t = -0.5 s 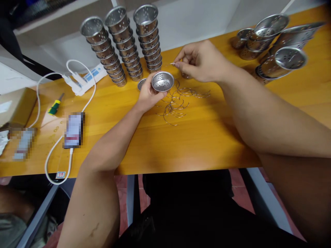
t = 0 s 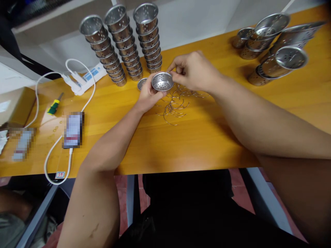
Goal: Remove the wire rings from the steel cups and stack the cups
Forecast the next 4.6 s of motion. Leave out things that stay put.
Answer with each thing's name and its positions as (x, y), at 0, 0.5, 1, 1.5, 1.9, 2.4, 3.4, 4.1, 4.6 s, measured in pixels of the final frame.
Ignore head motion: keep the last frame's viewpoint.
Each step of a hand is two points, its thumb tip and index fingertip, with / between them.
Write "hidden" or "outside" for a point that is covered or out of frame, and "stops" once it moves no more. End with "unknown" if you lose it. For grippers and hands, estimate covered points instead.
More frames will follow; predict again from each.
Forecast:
small perforated steel cup: (162, 83) (162, 85) (160, 84) (160, 84) (156, 81) (157, 81) (214, 67) hidden hidden
small perforated steel cup: (194, 67) (194, 67) (194, 67) (194, 67) (194, 67) (194, 67) (194, 67) (186, 69) (161, 81)
thin curved wire ring: (170, 74) (164, 81) (165, 81) (164, 83) hidden hidden hidden hidden hidden
left hand: (163, 96)/(162, 73) (170, 97)/(165, 75) (168, 95)/(166, 78) (169, 96)/(165, 77) (167, 89)/(160, 70) (165, 92)/(156, 67) (164, 89)/(162, 69) (161, 88)/(160, 70) (166, 89)/(154, 64)
right hand: (173, 77)/(167, 77) (157, 82)/(160, 80) (167, 85)/(170, 83) (163, 89)/(169, 84) (156, 84)/(162, 74) (155, 94)/(153, 85) (214, 81)/(213, 68) (186, 74)/(185, 73) (173, 82)/(169, 79)

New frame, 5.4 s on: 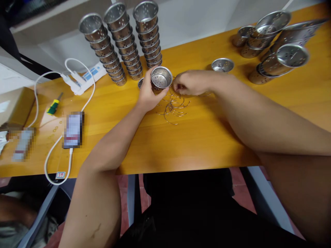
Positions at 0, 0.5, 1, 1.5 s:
small perforated steel cup: (161, 79) (163, 81) (165, 82) (168, 85)
thin curved wire ring: (175, 84) (179, 61) (171, 73) (166, 83)
left hand: (166, 88)/(157, 62) (167, 89)/(158, 65) (168, 91)/(161, 67) (171, 97)/(166, 73)
right hand: (180, 91)/(177, 94) (183, 64)/(181, 67) (172, 79)/(173, 77) (167, 86)/(168, 84)

